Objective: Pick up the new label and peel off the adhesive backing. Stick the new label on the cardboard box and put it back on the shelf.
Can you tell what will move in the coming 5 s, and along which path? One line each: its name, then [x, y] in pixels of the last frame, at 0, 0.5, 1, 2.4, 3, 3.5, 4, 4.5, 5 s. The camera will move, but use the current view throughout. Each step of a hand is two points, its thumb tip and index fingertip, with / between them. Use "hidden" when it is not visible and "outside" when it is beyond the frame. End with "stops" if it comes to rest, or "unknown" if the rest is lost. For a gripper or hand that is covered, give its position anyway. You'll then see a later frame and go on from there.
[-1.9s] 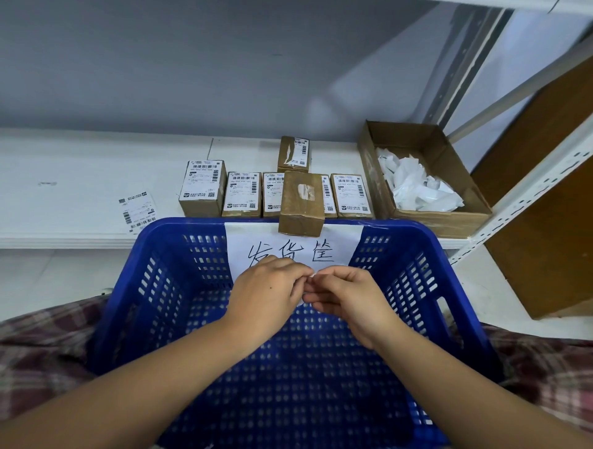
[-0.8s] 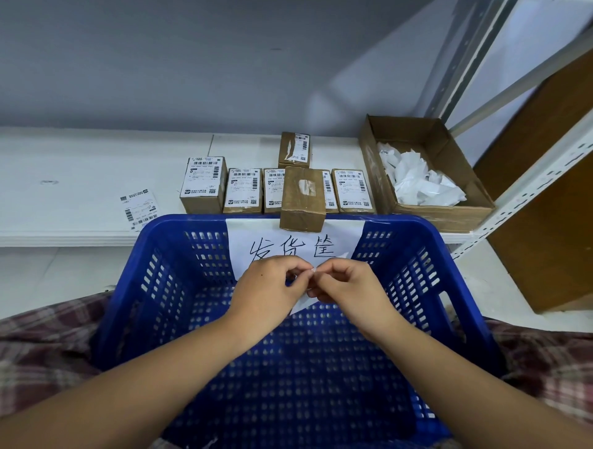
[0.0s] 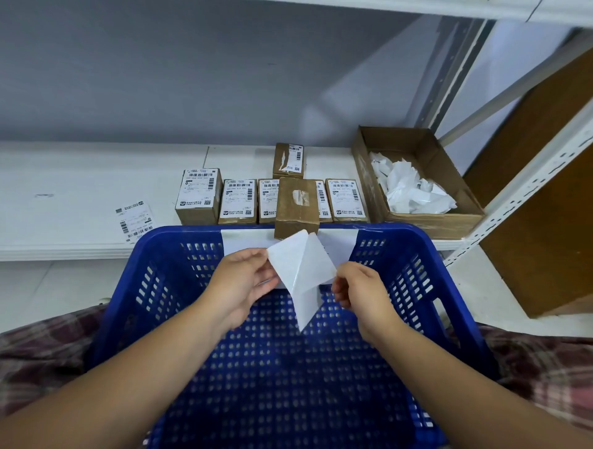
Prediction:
white shipping label: [289, 259] [265, 231] [263, 214] [326, 211] [321, 199] [346, 190] [323, 182] [320, 191] [318, 193]
white label backing paper: [318, 267] [329, 258] [363, 260] hidden hidden hidden hidden hidden hidden
small taped cardboard box: [297, 206] [297, 206] [297, 206] [297, 206] [297, 206] [297, 206] [293, 206] [298, 210] [290, 216]
left hand: [267, 253]/[277, 252] [231, 233]/[238, 226] [234, 212]/[237, 208] [306, 213]/[311, 210] [309, 203]/[310, 189] [290, 217]/[299, 210] [286, 195]/[276, 190] [293, 206]/[285, 200] [284, 221]/[262, 185]
right hand: [341, 273]/[333, 285] [368, 276]/[362, 280] [376, 253]/[376, 257] [380, 201]/[379, 194] [334, 224]/[337, 217] [351, 206]/[348, 201] [334, 196]/[331, 190] [326, 204]/[316, 199] [330, 204]/[317, 204]

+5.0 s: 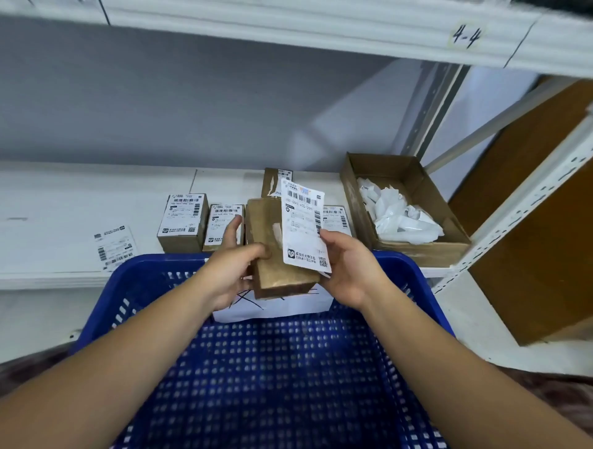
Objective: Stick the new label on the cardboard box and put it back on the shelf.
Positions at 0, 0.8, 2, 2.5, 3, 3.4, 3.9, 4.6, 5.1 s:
white shipping label: [305, 225] [303, 276] [286, 303] [286, 307] [285, 304] [284, 308] stops
small taped cardboard box: [276, 248] [271, 315] [273, 319] [277, 320] [277, 321] [276, 323] [280, 324] [280, 326] [279, 328]
left hand: [269, 254]/[247, 215] [269, 305]/[247, 258] [248, 291]/[241, 264] [251, 293]/[248, 263] [253, 293]/[248, 263] [251, 296]/[250, 267] [251, 290]/[252, 267] [255, 295]/[250, 269] [254, 297]/[249, 270]
right hand: [317, 236]/[304, 235] [320, 286]/[306, 281] [309, 300]/[294, 307] [307, 305]/[293, 311] [307, 304]/[293, 305] [306, 308]/[292, 313] [308, 307]/[294, 312] [308, 307]/[295, 317] [306, 308]/[295, 322]

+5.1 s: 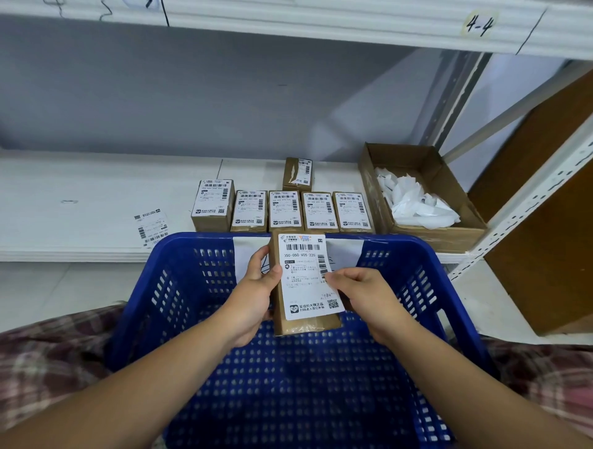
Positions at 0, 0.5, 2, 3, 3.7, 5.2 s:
white shipping label: [309, 277] [314, 278] [318, 291] [304, 289] [318, 262] [309, 254]
small taped cardboard box: [305, 282] [304, 283] [320, 296] [305, 294] [318, 267] [309, 258]
left hand: [281, 263]/[276, 242] [285, 265]/[273, 236] [306, 274]/[292, 247] [291, 264]/[284, 253] [303, 302]/[301, 271] [309, 288]/[301, 268]
right hand: [326, 274]/[317, 285] [322, 278]/[326, 291] [319, 269]/[334, 220] [303, 289]/[319, 244] [320, 308]/[328, 234] [309, 289]/[326, 242]

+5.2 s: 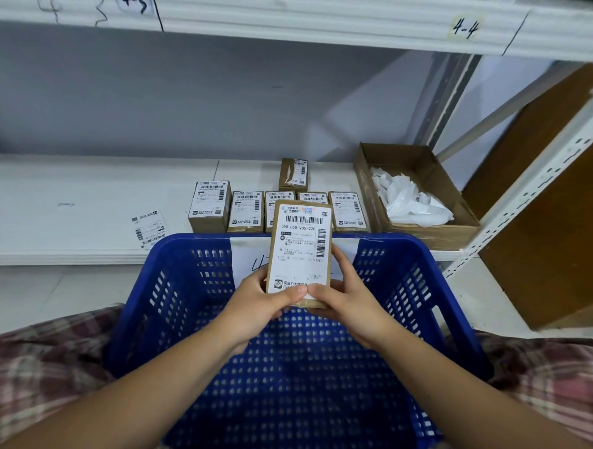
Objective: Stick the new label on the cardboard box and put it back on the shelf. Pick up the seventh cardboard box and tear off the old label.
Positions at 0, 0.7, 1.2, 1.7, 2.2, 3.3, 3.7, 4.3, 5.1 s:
white shipping label: [300, 250] [306, 227] [292, 179] [264, 157] [265, 164] [264, 172] stops
small taped cardboard box: [300, 254] [304, 230] [292, 182] [263, 160] [264, 167] [264, 175] stops
cardboard box with torn label: [294, 174] [294, 174] [294, 174] [294, 174] [294, 174] [296, 171] [281, 148] [275, 188] [306, 277]
left hand: [304, 286]/[296, 266] [297, 249]/[294, 244] [287, 202]/[284, 195] [258, 170]/[254, 169] [255, 168]/[247, 172] [259, 198]/[267, 184] [272, 144]/[281, 158] [258, 188]/[262, 190] [286, 249]/[280, 206]
right hand: [305, 287]/[321, 240] [306, 263]/[319, 225] [293, 215]/[307, 182] [297, 193]/[295, 180] [280, 188]/[280, 182] [290, 185]/[291, 175] [294, 181]/[277, 157] [299, 218]/[302, 190] [309, 299]/[330, 225]

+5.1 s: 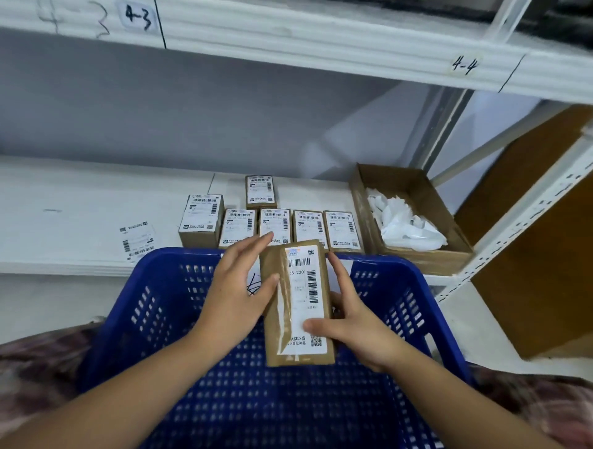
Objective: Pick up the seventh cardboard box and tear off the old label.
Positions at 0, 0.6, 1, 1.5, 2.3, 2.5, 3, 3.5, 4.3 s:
cardboard box with torn label: [297, 303] [287, 319] [284, 326] [279, 333] [279, 338] [278, 339] [280, 338] stops
left hand: [278, 273]/[274, 229] [275, 284]/[279, 261] [281, 287]/[275, 275] [256, 284]/[261, 288] [267, 287]/[272, 285] [266, 288]/[270, 285] [255, 287]/[262, 294] [272, 289]/[272, 269] [266, 283]/[270, 282]
right hand: [299, 328]/[324, 249] [289, 341]/[313, 265] [280, 352]/[314, 268] [269, 360]/[310, 271] [264, 366]/[311, 278] [263, 369]/[310, 280] [264, 371]/[307, 283] [266, 362]/[316, 278] [262, 365]/[315, 286]

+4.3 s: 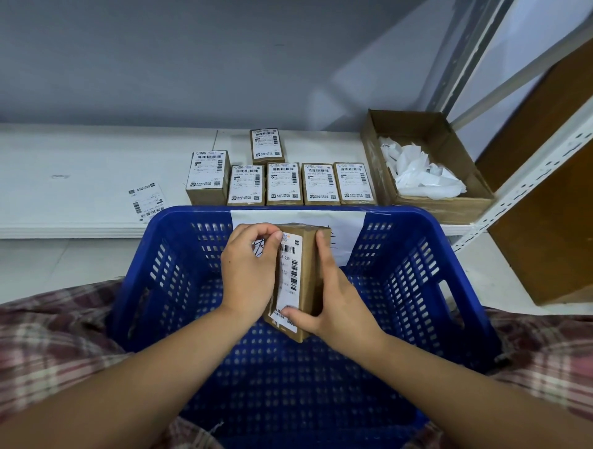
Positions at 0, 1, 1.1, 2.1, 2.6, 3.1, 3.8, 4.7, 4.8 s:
cardboard box with torn label: [296, 280] [297, 277] [296, 278] [296, 280] [292, 284] [290, 289] [290, 286] [293, 320] [294, 319]
left hand: [277, 231]/[281, 230] [286, 234]/[286, 212] [285, 233]/[287, 221] [293, 239]/[290, 236] [294, 237]/[292, 232] [284, 236]/[288, 240] [282, 236]/[285, 241] [321, 270]/[322, 270] [325, 273]/[325, 270]
right hand: [278, 310]/[328, 231] [285, 297]/[331, 220] [283, 300]/[330, 221] [292, 293]/[325, 224] [283, 302]/[317, 225] [289, 284]/[310, 225] [293, 278]/[312, 223] [313, 246]/[298, 265] [312, 252]/[300, 262]

